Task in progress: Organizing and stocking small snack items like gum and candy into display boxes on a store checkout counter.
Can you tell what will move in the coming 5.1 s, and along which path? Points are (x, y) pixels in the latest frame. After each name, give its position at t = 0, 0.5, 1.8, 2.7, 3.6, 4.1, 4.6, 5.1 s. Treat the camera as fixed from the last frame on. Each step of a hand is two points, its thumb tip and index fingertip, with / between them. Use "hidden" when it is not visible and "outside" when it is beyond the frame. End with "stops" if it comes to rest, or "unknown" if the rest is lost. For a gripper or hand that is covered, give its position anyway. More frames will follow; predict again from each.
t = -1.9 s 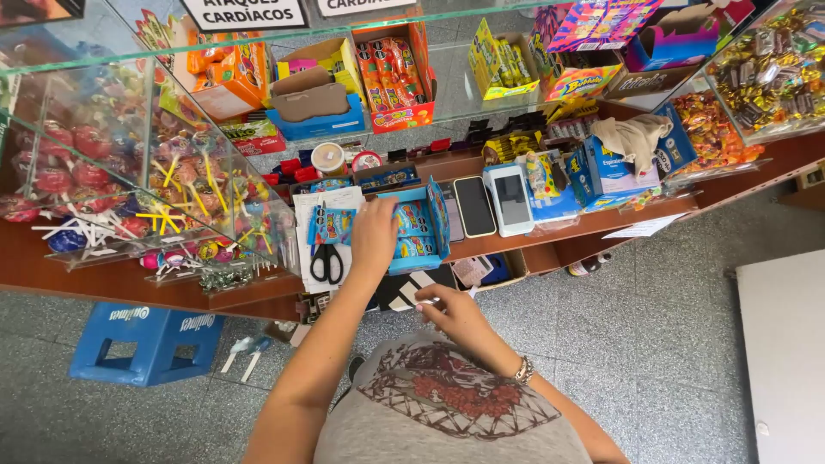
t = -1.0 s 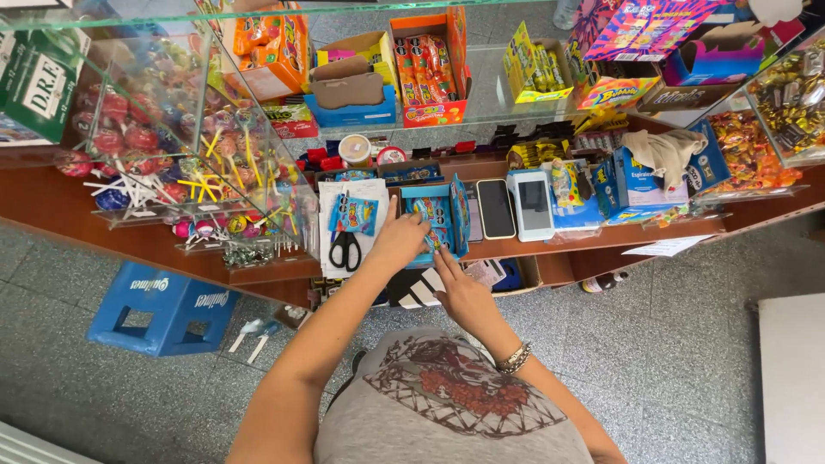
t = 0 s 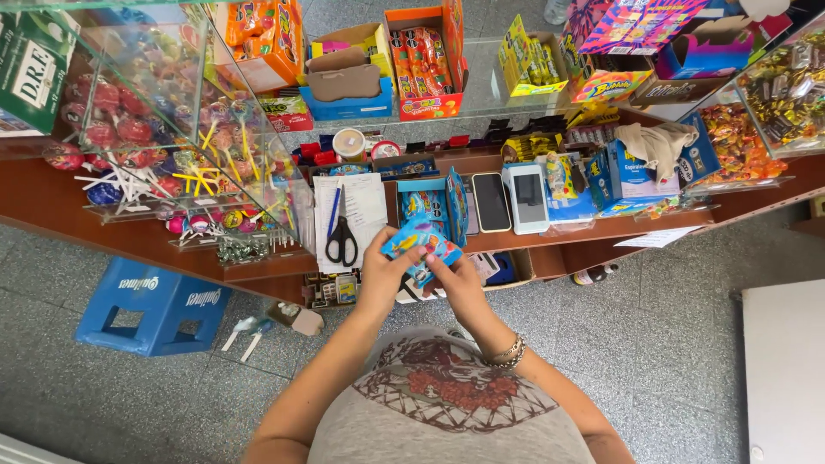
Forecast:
blue candy packet: (420, 247) (424, 271) (429, 229) hidden hidden hidden hidden hidden
blue candy packet: (348, 170) (348, 170) (348, 170) (348, 170) hidden hidden (410, 214) (434, 266)
left hand: (430, 249)/(412, 245) (397, 256)/(406, 275) (418, 227)/(435, 217) (449, 232)/(441, 204) (343, 162)/(343, 166) (340, 142)/(334, 140) (382, 206)/(396, 196) (406, 253)/(408, 235)
right hand: (428, 255)/(425, 246) (443, 258)/(444, 269) (438, 293)/(431, 255) (435, 297)/(430, 255) (439, 298)/(431, 254) (437, 298)/(435, 253) (436, 263)/(433, 239) (467, 249)/(454, 268)

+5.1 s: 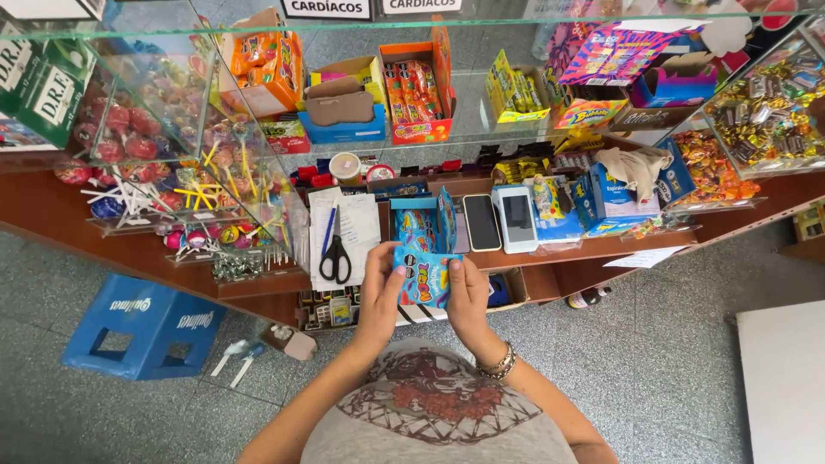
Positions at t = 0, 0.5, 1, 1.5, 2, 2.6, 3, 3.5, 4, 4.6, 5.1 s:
blue candy display box: (421, 227) (421, 227) (421, 227) (421, 227) (421, 227) (429, 234) (486, 198) (534, 94) (487, 74) (481, 86) (481, 86)
blue candy packet: (424, 277) (426, 311) (440, 290) (419, 224) (424, 225) (472, 70) stops
yellow candy display box: (518, 92) (518, 92) (518, 92) (518, 92) (518, 92) (518, 92) (518, 92) (518, 92) (518, 92) (531, 90) (523, 113)
left hand: (398, 263)/(400, 248) (422, 282)/(427, 283) (433, 292)/(428, 289) (412, 213)/(408, 190) (417, 234)/(424, 221) (399, 272)/(390, 270) (448, 223)/(445, 237) (498, 170)/(485, 165) (438, 245)/(435, 235) (451, 265)/(452, 254) (463, 271)/(471, 267)
right hand: (457, 262)/(445, 281) (440, 306)/(436, 320) (434, 295)/(438, 288) (422, 326)/(417, 315) (423, 319)/(419, 308) (439, 280)/(442, 262) (496, 248)/(501, 236) (539, 143)/(553, 136) (502, 104)/(513, 95) (513, 107)/(513, 100) (536, 136)/(535, 136)

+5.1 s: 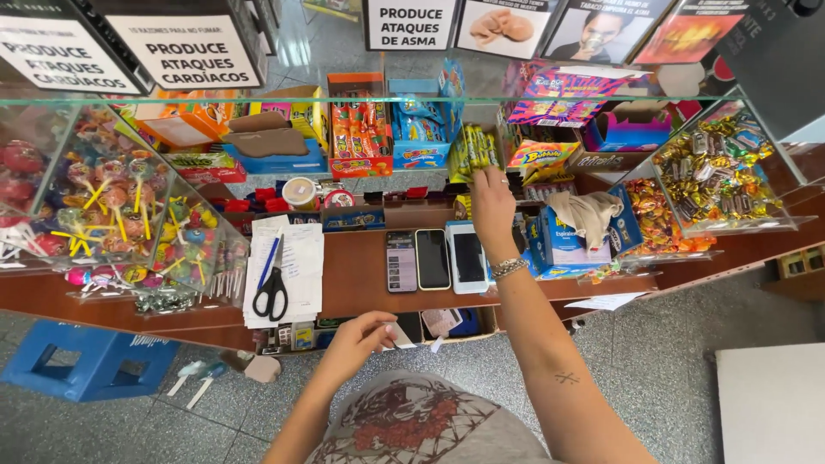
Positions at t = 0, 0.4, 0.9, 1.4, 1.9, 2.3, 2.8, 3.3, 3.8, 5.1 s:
yellow candy display box: (476, 153) (462, 205) (375, 279) (359, 273) stops
beige cloth: (584, 214) (584, 214) (584, 214) (584, 214) (584, 214) (578, 208) (606, 186) (417, 269) (333, 302) (349, 292)
yellow candy stick: hidden hidden hidden hidden hidden hidden (347, 259) (349, 273) (222, 286) (347, 286)
left hand: (387, 327)/(399, 321) (465, 215)/(432, 195) (349, 289)/(352, 280) (360, 249)/(355, 247) (340, 254)/(327, 257) (354, 286)/(361, 268) (349, 268)/(341, 266) (340, 296)/(345, 279) (218, 314)/(220, 298) (335, 312)/(344, 305)
right hand: (482, 181)/(479, 182) (467, 232)/(464, 234) (410, 328)/(403, 320) (402, 338)/(397, 337) (435, 328)/(426, 325) (581, 216)/(590, 204) (658, 160)/(646, 172) (433, 270)/(422, 254) (310, 317)/(310, 320) (371, 295)/(353, 316)

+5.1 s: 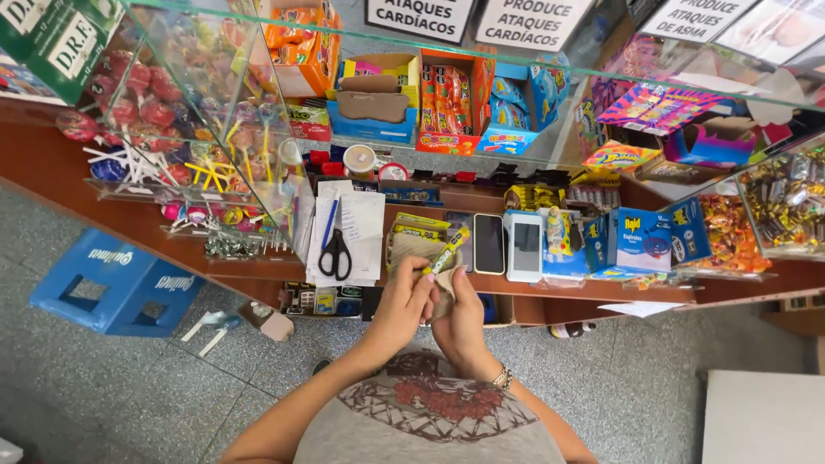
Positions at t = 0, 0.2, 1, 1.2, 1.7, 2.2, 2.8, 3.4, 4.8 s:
beige cloth: (423, 260) (447, 263) (488, 247) (497, 274) (491, 273) (411, 283) (509, 293) (499, 308) (508, 261)
yellow candy stick: (446, 253) (460, 245) (352, 230) (356, 232) (363, 240) stops
yellow candy stick: hidden hidden hidden hidden (414, 243) (401, 268) (343, 230) (353, 227) (353, 227)
left hand: (430, 275)/(434, 270) (447, 281)/(443, 269) (352, 251)/(349, 248) (366, 251)/(351, 244) (408, 245)/(412, 236) (408, 277)/(408, 272) (345, 240)/(338, 234) (410, 246)/(411, 235) (384, 273)/(390, 264)
right hand: (462, 264)/(441, 282) (460, 275)/(473, 243) (504, 246)/(506, 223) (518, 269)/(517, 253) (524, 285)/(517, 252) (399, 299)/(407, 257) (540, 266)/(514, 263) (508, 294)/(504, 281) (551, 238)/(518, 237)

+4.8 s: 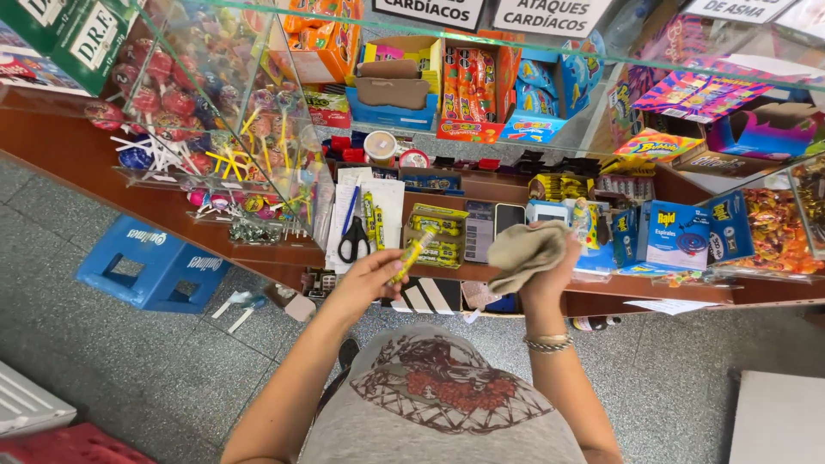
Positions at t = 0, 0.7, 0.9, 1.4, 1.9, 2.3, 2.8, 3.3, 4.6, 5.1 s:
beige cloth: (528, 254) (530, 286) (533, 288) (475, 252) (485, 247) (522, 252) (502, 290) (493, 299) (520, 288) (521, 296)
yellow candy stick: (411, 256) (362, 220) (362, 220) (362, 220) (362, 220) (362, 220) (362, 220) (362, 220) hidden hidden
yellow candy stick: hidden hidden (443, 231) (514, 241) (480, 263) (429, 244) (350, 215) stops
yellow candy stick: hidden hidden hidden hidden hidden hidden hidden (445, 225) (359, 215) (351, 218)
left hand: (401, 264)/(408, 254) (432, 254)/(430, 245) (429, 255)/(429, 241) (476, 283)/(496, 241) (463, 281)/(475, 239) (415, 270)/(411, 245) (391, 241)/(388, 225) (428, 228)/(425, 231) (357, 237)/(345, 219) (424, 236)/(426, 230)
right hand: (576, 232)/(541, 230) (576, 271)/(536, 246) (581, 270)/(541, 247) (511, 251)/(493, 253) (488, 227)/(511, 209) (553, 222)/(535, 219) (522, 274)/(516, 269) (524, 280)/(503, 273) (565, 279)/(538, 264) (564, 283)/(539, 265)

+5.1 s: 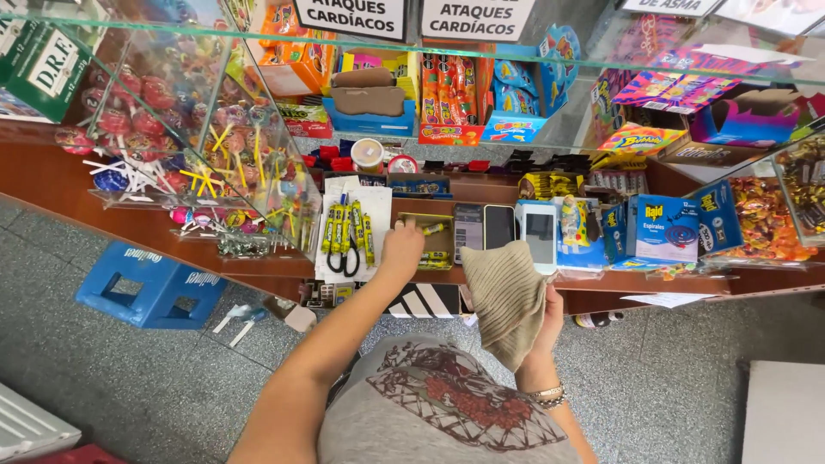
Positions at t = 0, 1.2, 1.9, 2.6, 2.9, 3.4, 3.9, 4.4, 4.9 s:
beige cloth: (505, 299) (493, 305) (505, 296) (438, 281) (504, 280) (527, 291) (526, 299) (509, 291) (459, 271)
yellow candy stick: (432, 229) (349, 222) (351, 221) hidden hidden hidden hidden hidden hidden
yellow candy stick: hidden (426, 260) (433, 256) (431, 280) (344, 223) (353, 220) stops
left hand: (411, 243)/(412, 237) (350, 234)/(349, 221) (413, 249)/(413, 250) (444, 286)/(445, 279) (341, 239)/(335, 234) (378, 244)/(377, 238) (436, 277)/(428, 260) (429, 273)/(431, 254) (447, 278)/(456, 263)
right hand: (546, 284)/(523, 267) (512, 278)/(508, 278) (552, 290)/(520, 269) (435, 300)/(444, 260) (541, 274)/(534, 269) (550, 289)/(528, 266) (544, 294)/(531, 270) (540, 290)/(524, 268) (436, 311)/(439, 265)

